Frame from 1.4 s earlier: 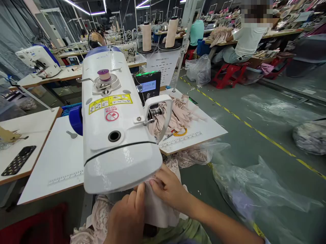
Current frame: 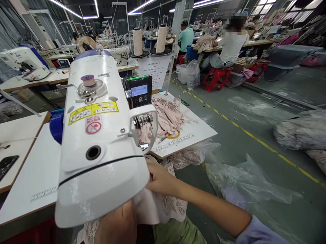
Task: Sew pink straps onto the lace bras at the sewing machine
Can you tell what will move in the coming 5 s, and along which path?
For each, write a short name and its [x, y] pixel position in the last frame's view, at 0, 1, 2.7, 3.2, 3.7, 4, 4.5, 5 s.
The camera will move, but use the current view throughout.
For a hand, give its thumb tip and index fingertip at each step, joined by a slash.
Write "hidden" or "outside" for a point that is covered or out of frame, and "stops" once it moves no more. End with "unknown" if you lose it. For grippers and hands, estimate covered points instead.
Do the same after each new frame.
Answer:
pink lace bra: [155, 207] outside hidden hidden outside outside outside outside
red and yellow scissors: [171, 135] [171, 135] [182, 131] [168, 141] [186, 233] [165, 232] [170, 230] [158, 231]
left hand: [139, 203]/[134, 192] [133, 228]/[143, 227] unknown
right hand: [142, 179]/[131, 170] [148, 243]/outside [170, 144]/[161, 143] [170, 140]/[173, 139] outside/[183, 226] outside/[163, 228] [174, 239]/[166, 223] [164, 243]/[154, 222]

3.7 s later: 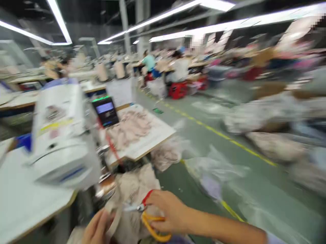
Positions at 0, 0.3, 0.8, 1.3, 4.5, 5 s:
pink lace bra: [130, 224] [116, 241] [115, 235] [113, 236] [124, 192] [121, 191]
red and yellow scissors: [148, 213] [133, 220] [137, 216] [127, 219] [137, 145] [137, 145]
left hand: [86, 228]/[97, 230] [105, 220]/[112, 221] [104, 217]/[109, 229] [104, 216]/[110, 224] [100, 202]/[101, 196] [102, 200]/[102, 194]
right hand: [152, 227]/[144, 208] [140, 229]/[131, 216] [140, 223]/[134, 211] [133, 229]/[124, 215] unknown

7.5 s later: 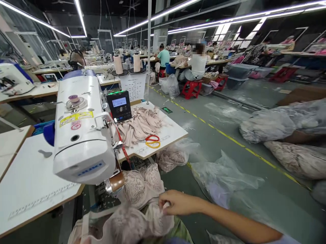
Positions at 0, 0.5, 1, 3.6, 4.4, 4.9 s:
pink lace bra: [133, 222] hidden hidden [134, 197] [135, 191] [132, 196]
pink strap: hidden [141, 132] [140, 160] hidden hidden hidden
right hand: [163, 218]/[160, 213] [141, 133]/[142, 133] [139, 157]/[138, 152] unknown

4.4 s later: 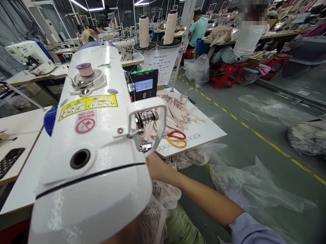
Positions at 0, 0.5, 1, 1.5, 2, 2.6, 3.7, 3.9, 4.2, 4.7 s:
pink lace bra: [159, 207] [155, 212] [153, 204] [154, 203] [160, 201] [162, 198] [143, 215] [144, 216] [143, 213] [153, 230]
pink strap: hidden hidden hidden hidden hidden hidden [122, 225] [123, 230] [124, 232] [130, 211]
left hand: [139, 192]/[141, 186] [130, 198]/[134, 195] [126, 202]/[127, 198] [131, 203]/[122, 191] [146, 204]/[141, 186] [144, 200]/[141, 183] [119, 197]/[125, 198] [121, 202]/[125, 209] [123, 206]/[125, 208] [123, 218]/[127, 227]

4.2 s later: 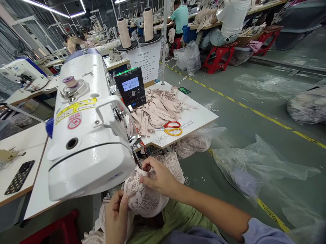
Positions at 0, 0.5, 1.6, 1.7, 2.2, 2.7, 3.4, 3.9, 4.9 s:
pink lace bra: [145, 197] [154, 208] [157, 220] [157, 218] [156, 232] [141, 218] [131, 227] [130, 220] [129, 215]
pink strap: [130, 213] [134, 196] [76, 233] [84, 242] [136, 215] [139, 221] [142, 229] [143, 216] [142, 208]
left hand: [127, 193]/[130, 196] [128, 202]/[133, 210] [35, 234]/outside [61, 222]/[60, 233] [142, 225]/[145, 236] [138, 225]/[153, 209] [140, 230]/outside [136, 224]/[143, 234] [140, 217]/[139, 205]
right hand: [139, 178]/[143, 169] [141, 180]/[144, 174] [171, 197]/[173, 194] [167, 200]/[169, 199] [141, 226]/[143, 224] [144, 200]/[147, 201] [144, 238]/[140, 224] [153, 211]/[153, 215] [143, 214]/[142, 217]

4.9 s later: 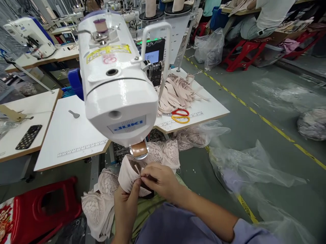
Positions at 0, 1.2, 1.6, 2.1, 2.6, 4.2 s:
pink lace bra: [130, 176] [135, 176] [135, 176] [135, 173] [138, 172] [137, 159]
pink strap: [143, 174] [149, 178] [154, 177] [155, 174] [156, 172] [145, 146]
left hand: [140, 179]/[139, 172] [144, 182]/[145, 181] [145, 181]/[142, 174] [146, 177]/[146, 180] [149, 177]/[147, 182] [137, 171]/[139, 155]
right hand: [143, 177]/[141, 179] [150, 179]/[149, 182] [150, 180]/[149, 181] [156, 176]/[154, 172] [153, 178]/[150, 174] [145, 147]/[150, 149]

